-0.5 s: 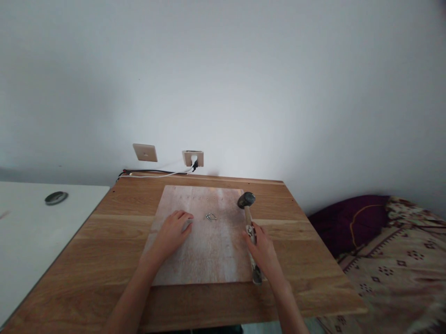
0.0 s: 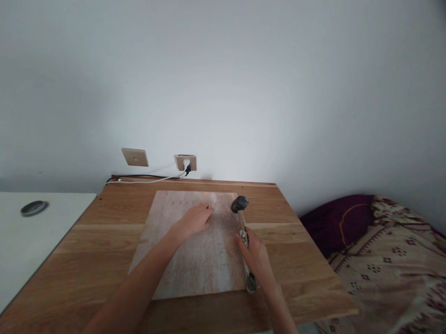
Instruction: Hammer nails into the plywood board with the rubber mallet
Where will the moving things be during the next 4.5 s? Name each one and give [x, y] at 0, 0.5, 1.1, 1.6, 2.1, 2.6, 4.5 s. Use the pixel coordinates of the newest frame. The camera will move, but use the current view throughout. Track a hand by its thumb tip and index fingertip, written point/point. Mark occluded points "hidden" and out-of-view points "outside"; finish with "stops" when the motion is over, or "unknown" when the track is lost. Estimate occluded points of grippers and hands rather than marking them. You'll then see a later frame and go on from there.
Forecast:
rubber mallet with black head: [243, 232] [242, 232] [243, 232] [243, 232] [239, 226] [231, 224] [233, 223]
left hand: [205, 221]/[209, 221] [209, 205]/[213, 209] [216, 202]/[217, 207] [214, 203]/[218, 202] [216, 203]/[220, 204] [214, 204]/[219, 197] [205, 204]/[209, 208]
right hand: [239, 235]/[240, 231] [240, 235]/[240, 231] [241, 235]/[240, 232] [241, 234]/[239, 232] [235, 228]/[234, 234] [228, 225]/[226, 221] [229, 224]/[227, 229]

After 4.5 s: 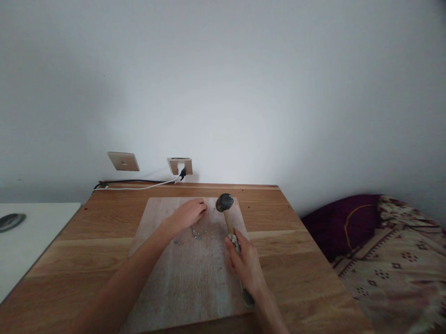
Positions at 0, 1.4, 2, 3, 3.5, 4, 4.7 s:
rubber mallet with black head: [232, 236] [222, 237] [226, 238] [214, 233] [219, 232] [225, 236] [213, 235]
left hand: [202, 212]/[206, 215] [192, 235]/[195, 236] [189, 226]/[194, 228] [195, 212]/[200, 200] [201, 234]/[201, 232] [188, 210]/[193, 208] [187, 211]/[188, 214]
right hand: [228, 238]/[226, 242] [217, 240]/[215, 240] [223, 241]/[220, 242] [210, 236]/[208, 237] [214, 235]/[212, 237] [220, 239]/[219, 241] [207, 238]/[207, 243]

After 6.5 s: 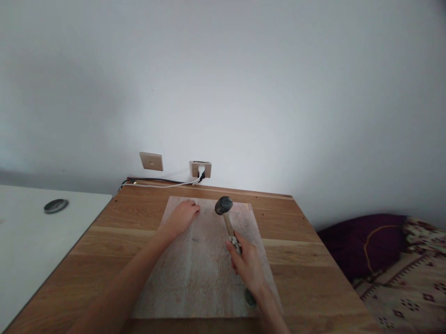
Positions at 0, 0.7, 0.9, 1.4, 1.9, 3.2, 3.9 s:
rubber mallet with black head: [232, 238] [224, 236] [220, 234] [214, 232] [244, 234] [235, 241] [224, 235]
left hand: [196, 212]/[196, 215] [198, 210]/[203, 212] [199, 211]/[203, 212] [193, 213]/[197, 204] [227, 243]/[224, 239] [189, 210]/[195, 212] [191, 210]/[196, 212]
right hand: [227, 239]/[226, 246] [220, 239]/[218, 243] [216, 237]/[214, 240] [209, 235]/[207, 237] [237, 236]/[236, 239] [229, 242]/[228, 242] [218, 237]/[217, 241]

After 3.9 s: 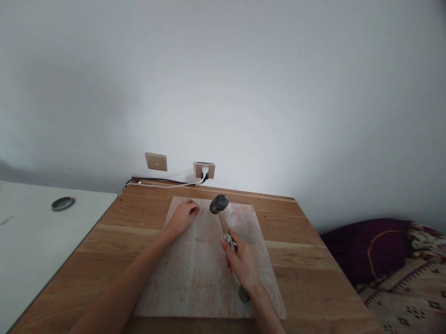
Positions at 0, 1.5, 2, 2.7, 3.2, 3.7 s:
rubber mallet with black head: [227, 236] [210, 234] [212, 235] [197, 232] [204, 241] [239, 269]
left hand: [195, 211]/[199, 212] [199, 245]/[203, 246] [187, 210]/[191, 210] [185, 211]/[190, 201] [185, 213]/[187, 203] [169, 248]/[171, 239]
right hand: [222, 237]/[221, 241] [209, 235]/[208, 237] [211, 236]/[211, 243] [198, 234]/[198, 238] [205, 241]/[204, 244] [232, 259]/[234, 274]

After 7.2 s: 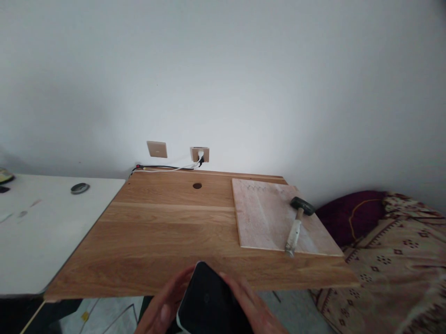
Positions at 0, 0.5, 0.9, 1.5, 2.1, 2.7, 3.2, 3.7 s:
black smartphone: [211, 302] [206, 297] [202, 313] [205, 282] [206, 286] stops
left hand: [163, 313]/[184, 276] [161, 315]/[185, 263] [172, 287]/[197, 271] [170, 285]/[204, 281] [166, 297]/[218, 293] [168, 303]/[232, 291] [169, 307]/[234, 283] [170, 313]/[241, 284]
right hand: [231, 322]/[215, 279] outside/[208, 260] outside/[205, 282] [225, 301]/[236, 234] [202, 328]/[231, 248] outside/[240, 252] [207, 328]/[246, 254] [209, 326]/[252, 260]

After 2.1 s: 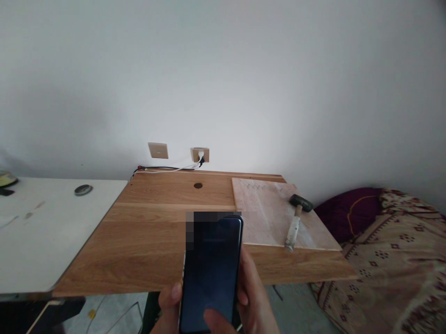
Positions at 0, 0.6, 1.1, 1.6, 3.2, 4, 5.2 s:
left hand: [174, 285]/[223, 281] [178, 288]/[236, 278] [179, 291]/[237, 271] [181, 296]/[244, 271] [181, 276]/[233, 285] [180, 278]/[228, 285] unknown
right hand: [209, 312]/[234, 240] [202, 323]/[243, 242] [213, 314]/[248, 244] [215, 312]/[254, 248] [233, 292]/[243, 243] [238, 285]/[239, 241] [225, 289]/[240, 243]

